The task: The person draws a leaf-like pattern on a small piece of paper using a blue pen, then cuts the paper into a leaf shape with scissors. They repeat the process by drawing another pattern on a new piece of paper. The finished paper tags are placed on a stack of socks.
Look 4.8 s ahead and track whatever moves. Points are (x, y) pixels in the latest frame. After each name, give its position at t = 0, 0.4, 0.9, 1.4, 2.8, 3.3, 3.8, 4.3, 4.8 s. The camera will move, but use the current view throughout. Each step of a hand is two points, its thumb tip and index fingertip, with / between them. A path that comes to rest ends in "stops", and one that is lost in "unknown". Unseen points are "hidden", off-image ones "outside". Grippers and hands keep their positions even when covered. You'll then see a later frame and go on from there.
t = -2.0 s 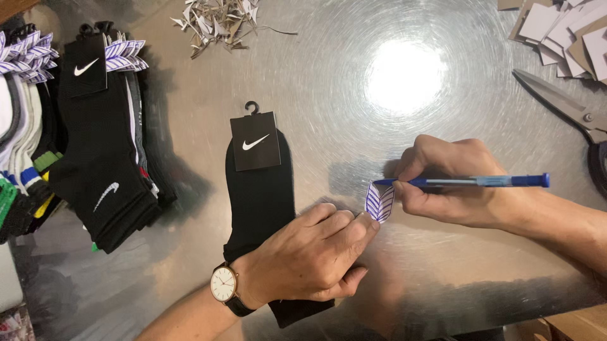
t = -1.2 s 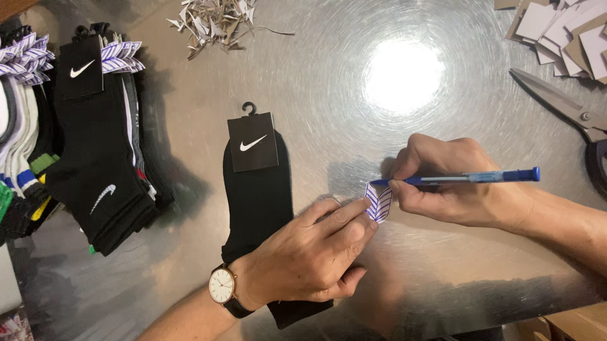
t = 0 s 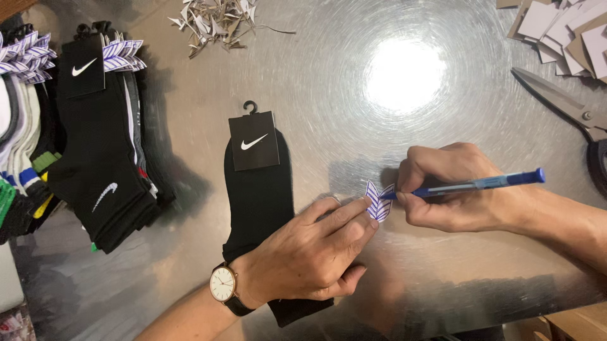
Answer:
blue pen: (465, 186) (465, 194) (464, 196) (462, 191) (459, 207) (456, 202) (457, 214) (455, 217) (458, 207)
blue-patterned paper leaf: (379, 203) (376, 201) (375, 201) (374, 200) (372, 200) (370, 200) (371, 200) (371, 200) (368, 195)
right hand: (400, 204)/(419, 196) (399, 210)/(415, 200) (398, 204)/(417, 194) (396, 205)/(412, 196) (392, 214)/(409, 204) (390, 212)/(406, 204) (398, 223)/(412, 219) (398, 230)/(411, 224) (397, 224)/(411, 215)

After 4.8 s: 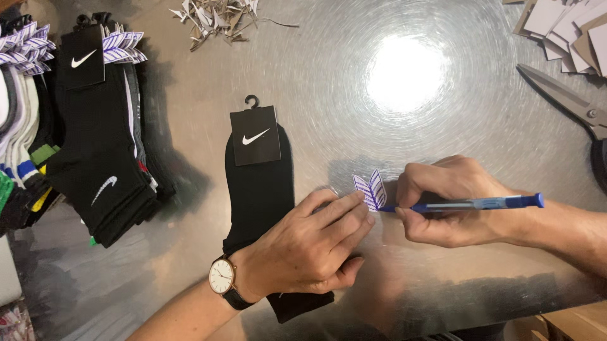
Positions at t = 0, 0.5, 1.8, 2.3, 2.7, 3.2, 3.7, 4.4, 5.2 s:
blue pen: (462, 205) (460, 198) (399, 143) stops
blue-patterned paper leaf: (371, 191) (368, 189) (374, 198) (366, 199) (358, 201) (357, 203) (347, 193) (304, 106) (274, 110)
left hand: (359, 262)/(367, 220) (359, 261)/(367, 220) (353, 253)/(361, 217) (351, 225)/(345, 196) (351, 216)/(348, 198) (346, 215)/(348, 205) (341, 209)/(343, 193) (262, 144)/(239, 132) (262, 141)/(244, 131)
right hand: (400, 221)/(415, 212) (400, 216)/(412, 206) (373, 206)/(357, 176) (386, 211)/(381, 188) (376, 209)/(381, 189) (372, 209)/(371, 194) (369, 195)/(359, 181) (310, 102)/(308, 92) (274, 105)/(282, 98)

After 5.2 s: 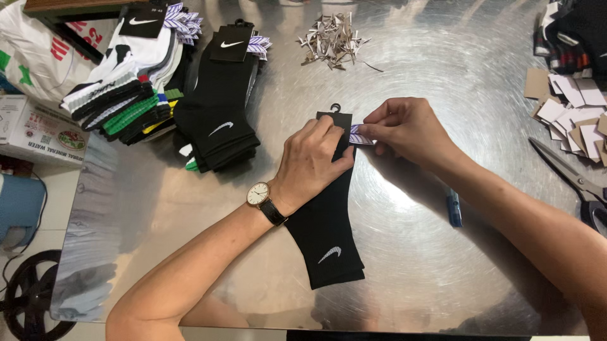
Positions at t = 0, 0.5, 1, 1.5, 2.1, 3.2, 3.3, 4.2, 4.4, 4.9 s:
blue-patterned paper leaf: (360, 134) (358, 134) (358, 128) (357, 43) hidden hidden hidden hidden hidden hidden
black Nike sock pair: (324, 204) (325, 202) (328, 203) (306, 121) hidden hidden hidden hidden hidden hidden
black Nike sock pair: outside outside outside outside outside outside outside (385, 10) (324, 156) (313, 136)
pile of paper scraps: (332, 40) (332, 40) (332, 40) (332, 40) (332, 40) (332, 40) (332, 40) (332, 40) (332, 40) (319, 41)
left hand: (350, 150)/(340, 139) (350, 152)/(339, 141) (346, 147)/(341, 143) (301, 180)/(300, 160) (196, 158)/(164, 132) (380, 194)/(380, 183) (381, 193)/(382, 182) (234, 84)/(281, 76) (290, 105)/(301, 95) (363, 186)/(345, 131)
right hand: (364, 130)/(368, 128) (356, 127)/(361, 126) (347, 127)/(353, 114) (338, 26)/(340, 4) (341, 36)/(347, 22) (563, 59)/(574, 48) (575, 44)/(592, 38) (389, 25)/(400, 50) (383, 76)/(372, 86) (331, 47)/(359, 15)

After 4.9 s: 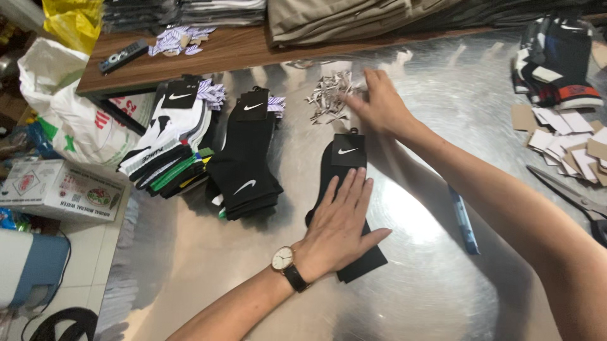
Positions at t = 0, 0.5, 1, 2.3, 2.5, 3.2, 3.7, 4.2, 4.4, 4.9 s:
white paper square: hidden hidden hidden hidden hidden hidden hidden (491, 114) (544, 139) (403, 250)
pile of paper scraps: (332, 97) (326, 85) (344, 87) stops
small grey-white card piece: hidden hidden hidden (558, 117) (571, 110) (553, 146) hidden hidden hidden hidden
left hand: (388, 231)/(365, 178) (393, 229)/(371, 177) (376, 240)/(355, 185) (387, 236)/(378, 195) (387, 234)/(379, 195) (386, 234)/(376, 198) (381, 235)/(371, 202) (381, 236)/(370, 203) (389, 238)/(386, 208) (388, 240)/(382, 240)
right hand: (344, 102)/(366, 72) (313, 111)/(346, 59) (419, 134)/(423, 128) (566, 105)/(564, 102) (583, 98)/(582, 98) (560, 130)/(555, 127) (543, 111)/(571, 94) (500, 128)/(507, 108) (514, 146)/(523, 119) (475, 194)/(481, 169)

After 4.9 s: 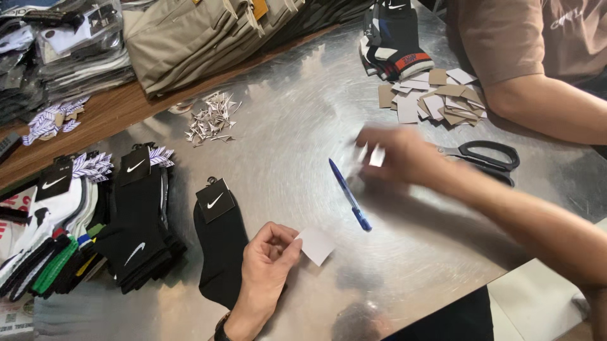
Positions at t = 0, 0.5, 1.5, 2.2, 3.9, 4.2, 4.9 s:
left hand: (300, 242)/(295, 244) (298, 234)/(295, 236) (317, 206)/(314, 205) (295, 243)/(290, 243) unknown
right hand: (359, 170)/(357, 147) (405, 90)/(404, 81) (393, 83)/(398, 81) (408, 86)/(406, 83) (261, 125)/(261, 123) (301, 130)/(305, 128) (365, 191)/(365, 174)

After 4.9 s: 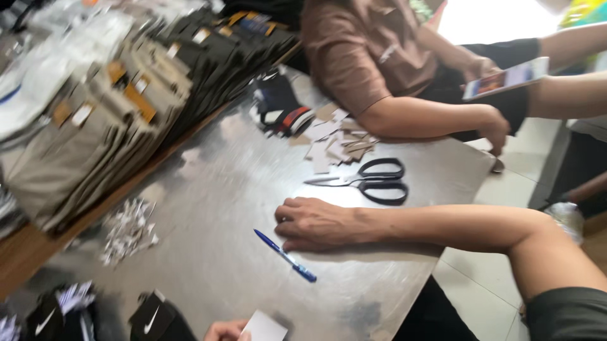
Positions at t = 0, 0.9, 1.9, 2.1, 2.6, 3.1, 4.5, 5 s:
white paper square: hidden (265, 337) outside (266, 340) outside outside (232, 298) (231, 300)
sock stack with red-striped cuff: (281, 104) (281, 104) (281, 104) (255, 118) (226, 134) (239, 164) stops
right hand: (285, 252)/(280, 237) (307, 152)/(308, 151) (299, 138)/(299, 134) (260, 150)/(266, 121) (227, 170)/(221, 141) (244, 330)/(215, 300) (248, 300)/(231, 286) (240, 300)/(234, 296)

